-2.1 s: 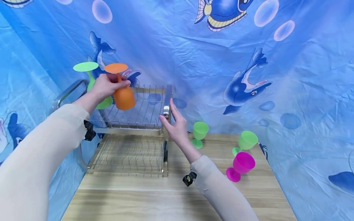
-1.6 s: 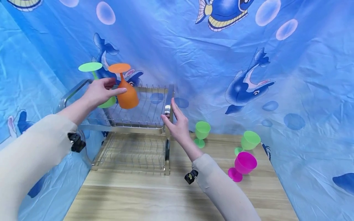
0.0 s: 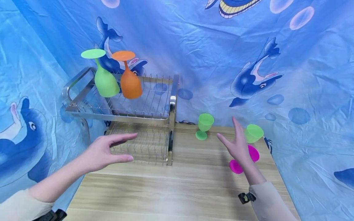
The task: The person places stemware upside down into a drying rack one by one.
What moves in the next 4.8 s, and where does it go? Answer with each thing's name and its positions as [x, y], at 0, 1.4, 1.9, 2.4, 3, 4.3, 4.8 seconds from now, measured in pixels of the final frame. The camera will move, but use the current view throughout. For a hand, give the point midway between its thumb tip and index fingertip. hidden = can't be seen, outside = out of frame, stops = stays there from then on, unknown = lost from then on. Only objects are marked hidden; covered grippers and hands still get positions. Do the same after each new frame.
magenta plastic goblet: [251, 156] [244, 156] [245, 156] [236, 153] [219, 147] [188, 149] [184, 147]
left hand: [131, 147] [148, 153] [150, 156] [151, 157] [165, 162] [179, 157] [174, 157]
right hand: [224, 126] [251, 158] [248, 156] [241, 151] [223, 147] [194, 147] [196, 145]

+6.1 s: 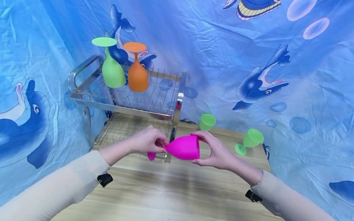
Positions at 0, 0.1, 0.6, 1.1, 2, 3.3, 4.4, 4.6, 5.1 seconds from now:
magenta plastic goblet: [179, 148] [179, 148] [188, 149] [188, 146] [173, 139] [171, 137] [152, 109] [151, 89] [162, 71]
left hand: [163, 152] [163, 151] [159, 142] [144, 142] [164, 129] [166, 124] [155, 92] [156, 73] [163, 56]
right hand: [189, 149] [189, 149] [199, 150] [200, 147] [182, 146] [177, 143] [187, 110] [184, 103] [178, 99]

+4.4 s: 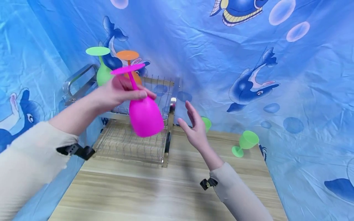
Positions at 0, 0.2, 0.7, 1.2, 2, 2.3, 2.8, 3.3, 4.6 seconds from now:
magenta plastic goblet: [143, 109] [142, 91] [153, 75] [153, 81] [157, 85] stops
left hand: [147, 94] [147, 76] [155, 61] [154, 65] [159, 73] [160, 75] [156, 70] [153, 79] [136, 143]
right hand: [180, 111] [176, 105] [171, 101] [170, 99] [170, 100] [170, 101] [170, 100] [170, 100] [204, 119]

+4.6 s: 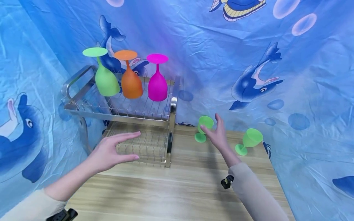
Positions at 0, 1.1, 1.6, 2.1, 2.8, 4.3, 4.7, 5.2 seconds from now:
green plastic goblet: [204, 127] [204, 126] [204, 126] [204, 126] [208, 136] [183, 147] [179, 148] [171, 151]
left hand: [136, 146] [153, 157] [152, 160] [150, 162] [158, 161] [171, 158] [166, 158] [157, 158]
right hand: [206, 119] [204, 124] [204, 123] [204, 123] [213, 132] [191, 143] [191, 144] [192, 146]

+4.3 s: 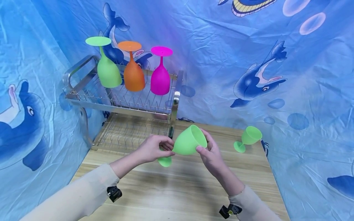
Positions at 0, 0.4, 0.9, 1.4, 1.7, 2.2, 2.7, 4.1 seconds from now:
green plastic goblet: [185, 143] [182, 144] [174, 146] [170, 146] [170, 147] [171, 146] [176, 146] [169, 133]
left hand: [171, 153] [167, 152] [157, 153] [153, 151] [153, 150] [154, 148] [145, 134] [152, 125]
right hand: [193, 139] [193, 140] [193, 142] [185, 145] [183, 146] [182, 147] [188, 147] [180, 141]

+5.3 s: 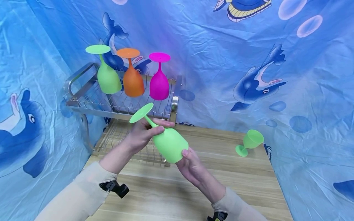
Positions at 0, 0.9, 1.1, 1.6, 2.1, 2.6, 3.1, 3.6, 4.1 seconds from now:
green plastic goblet: [166, 140] [160, 140] [158, 141] [159, 139] [157, 139] [150, 137] [130, 115] [103, 79] [94, 72]
left hand: [166, 126] [160, 124] [159, 124] [159, 125] [157, 125] [151, 122] [133, 98] [106, 64] [93, 57]
right hand: [172, 146] [164, 148] [163, 148] [164, 146] [162, 147] [167, 147] [182, 107] [172, 96] [172, 95]

